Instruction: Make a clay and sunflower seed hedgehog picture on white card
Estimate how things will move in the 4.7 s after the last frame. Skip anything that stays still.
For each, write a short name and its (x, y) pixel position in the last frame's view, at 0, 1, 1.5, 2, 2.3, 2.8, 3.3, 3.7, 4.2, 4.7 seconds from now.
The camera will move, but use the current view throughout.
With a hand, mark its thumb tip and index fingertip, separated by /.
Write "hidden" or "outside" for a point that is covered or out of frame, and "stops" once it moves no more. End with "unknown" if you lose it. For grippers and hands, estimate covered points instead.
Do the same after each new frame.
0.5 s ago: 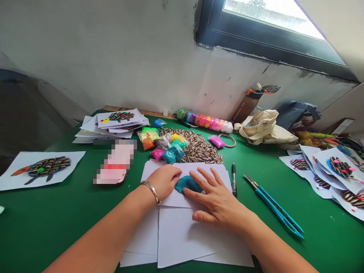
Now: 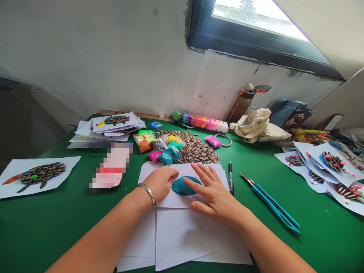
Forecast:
right hand: (190, 208)/(183, 182) (190, 194)/(188, 177) (190, 193)/(187, 175) (193, 191)/(189, 175) (192, 191)/(188, 178) (197, 189)/(191, 174) (196, 192)/(190, 177) (199, 190)/(191, 176) (198, 190)/(192, 177) (185, 194)/(182, 178)

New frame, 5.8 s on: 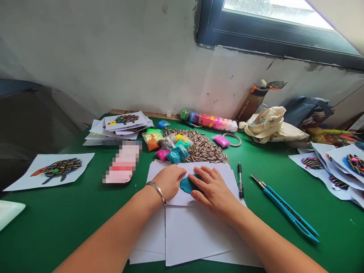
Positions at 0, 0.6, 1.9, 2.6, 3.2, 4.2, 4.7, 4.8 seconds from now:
right hand: (193, 193)/(188, 177) (193, 193)/(188, 175) (190, 193)/(186, 175) (189, 196)/(184, 176) (188, 197)/(184, 176) (187, 199)/(184, 176) unknown

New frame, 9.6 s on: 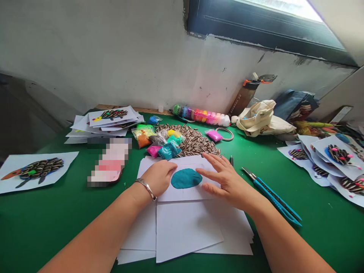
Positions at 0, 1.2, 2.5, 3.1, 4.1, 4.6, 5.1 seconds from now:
striped sunflower seed: hidden hidden hidden hidden (194, 156) (199, 156) (197, 165)
right hand: (203, 187)/(195, 173) (200, 193)/(195, 179) (191, 182)/(188, 165) (191, 180)/(187, 167) (198, 157)/(193, 159) (205, 161)/(198, 157) (202, 164)/(198, 166)

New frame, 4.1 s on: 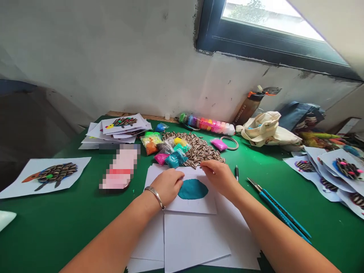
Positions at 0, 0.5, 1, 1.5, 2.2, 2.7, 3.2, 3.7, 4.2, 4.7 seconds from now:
striped sunflower seed: (201, 165) (206, 165) (204, 174) (201, 176) (197, 178) (197, 179) (201, 177) (201, 180) (201, 179) (197, 178)
right hand: (205, 166)/(199, 168) (212, 171)/(205, 166) (209, 174)/(205, 175) (207, 176)/(203, 179) (202, 176)/(198, 181) (201, 176)/(198, 181) (203, 176)/(202, 181) (207, 180)/(203, 183) (207, 179)/(203, 182) (201, 176)/(198, 180)

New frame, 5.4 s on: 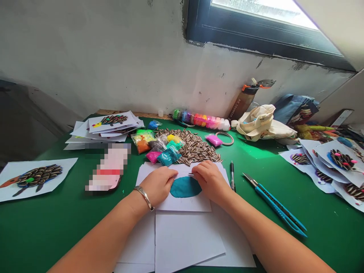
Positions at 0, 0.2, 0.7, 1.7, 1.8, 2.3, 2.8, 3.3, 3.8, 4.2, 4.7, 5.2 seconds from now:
left hand: (175, 176)/(180, 178) (175, 177)/(180, 179) (175, 181)/(183, 186) (176, 181)/(182, 186) (175, 181)/(182, 186) (175, 181)/(183, 185) (175, 182)/(183, 186) (175, 181)/(184, 185) (172, 185)/(185, 183) stops
right hand: (196, 172)/(193, 177) (197, 172)/(193, 177) (196, 174)/(193, 179) (192, 178)/(188, 182) (191, 178)/(187, 181) (193, 177)/(190, 182) (195, 178)/(191, 182) (198, 179)/(195, 183) (199, 175)/(197, 179) stops

